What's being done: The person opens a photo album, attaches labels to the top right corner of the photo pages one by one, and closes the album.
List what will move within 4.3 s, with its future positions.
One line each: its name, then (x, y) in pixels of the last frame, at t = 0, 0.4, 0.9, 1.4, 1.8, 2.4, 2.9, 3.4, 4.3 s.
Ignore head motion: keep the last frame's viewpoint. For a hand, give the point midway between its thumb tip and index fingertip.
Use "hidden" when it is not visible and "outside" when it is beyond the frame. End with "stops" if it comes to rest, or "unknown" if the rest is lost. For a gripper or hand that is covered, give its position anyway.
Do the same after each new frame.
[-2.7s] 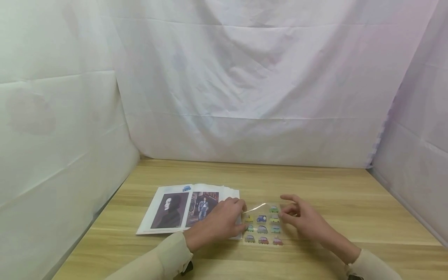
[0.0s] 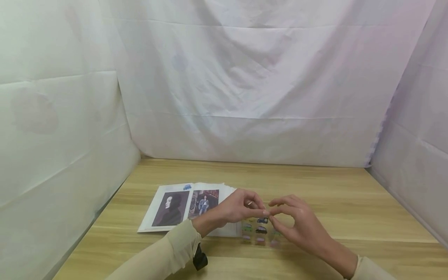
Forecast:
right hand: (270, 220) (271, 219) (273, 216) (270, 213) (269, 214) (269, 217) (271, 217) (271, 217) (280, 209)

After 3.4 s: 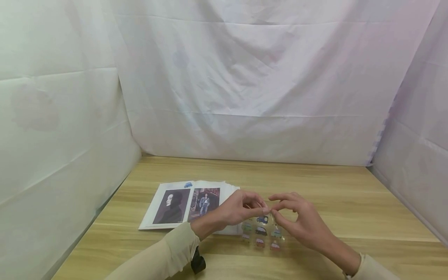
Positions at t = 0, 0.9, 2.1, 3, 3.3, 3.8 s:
green car sticker: hidden (278, 208) hidden (284, 206) (283, 207) (269, 203)
left hand: (269, 214) (268, 212) (266, 208) (266, 212) (267, 211) (256, 208)
right hand: (272, 215) (281, 208) unknown

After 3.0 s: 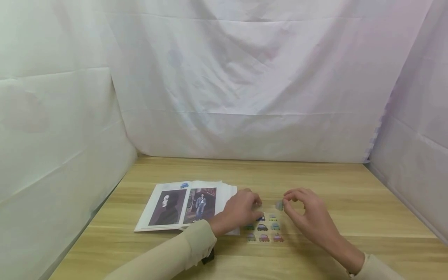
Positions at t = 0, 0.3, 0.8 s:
green car sticker: (280, 205) (279, 206) (265, 203)
left hand: (263, 211) (263, 211) (252, 208)
right hand: (285, 204) (284, 204) (271, 202)

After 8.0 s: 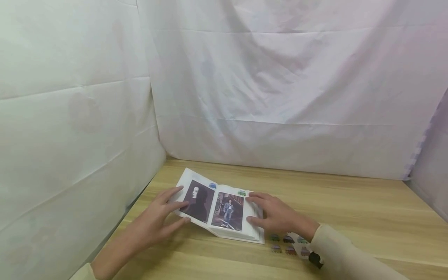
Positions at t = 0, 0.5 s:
left hand: (187, 214) (195, 205)

